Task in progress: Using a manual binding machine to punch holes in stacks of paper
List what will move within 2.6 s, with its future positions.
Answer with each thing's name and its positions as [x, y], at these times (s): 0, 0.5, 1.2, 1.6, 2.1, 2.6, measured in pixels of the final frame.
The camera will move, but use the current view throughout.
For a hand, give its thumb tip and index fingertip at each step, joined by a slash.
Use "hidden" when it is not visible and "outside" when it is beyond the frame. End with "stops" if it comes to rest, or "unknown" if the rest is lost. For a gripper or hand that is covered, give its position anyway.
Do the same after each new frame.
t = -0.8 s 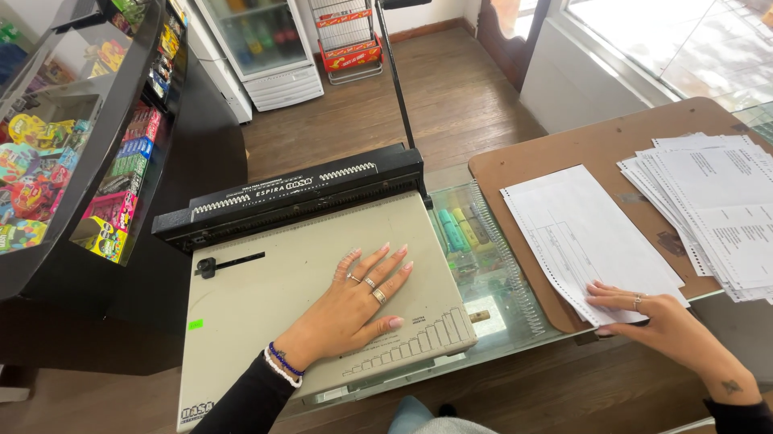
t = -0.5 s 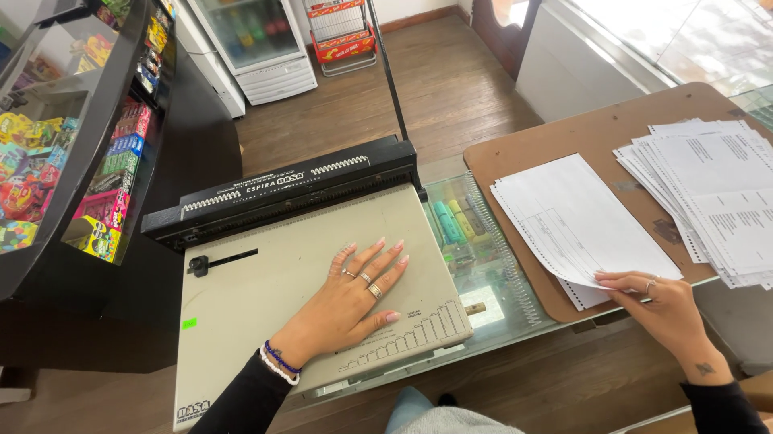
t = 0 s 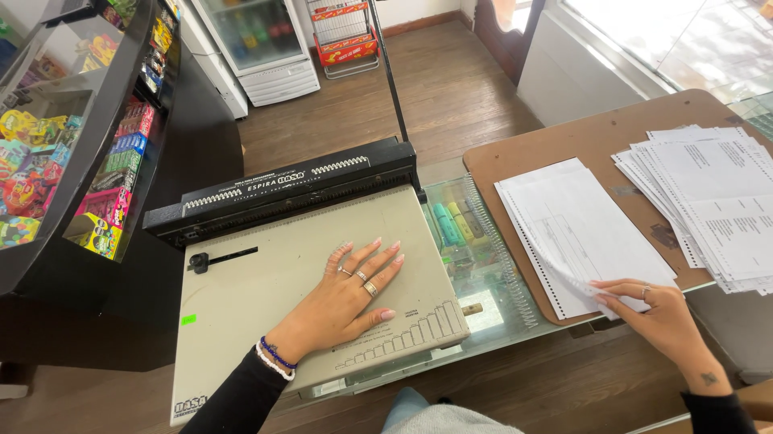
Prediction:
white hole-punched paper sheets: [582, 234] [476, 273] [312, 271] [298, 255] [300, 251] [304, 250]
left hand: [395, 313]/[402, 260] [453, 335]/[470, 336] [293, 316]/[300, 289] [286, 301]/[289, 271] [293, 290]/[294, 263] [295, 289]/[302, 254]
right hand: [604, 300]/[596, 295] [497, 388]/[485, 373] [377, 363]/[377, 345] [379, 367]/[377, 341] [379, 369]/[376, 341] [388, 375]/[381, 350]

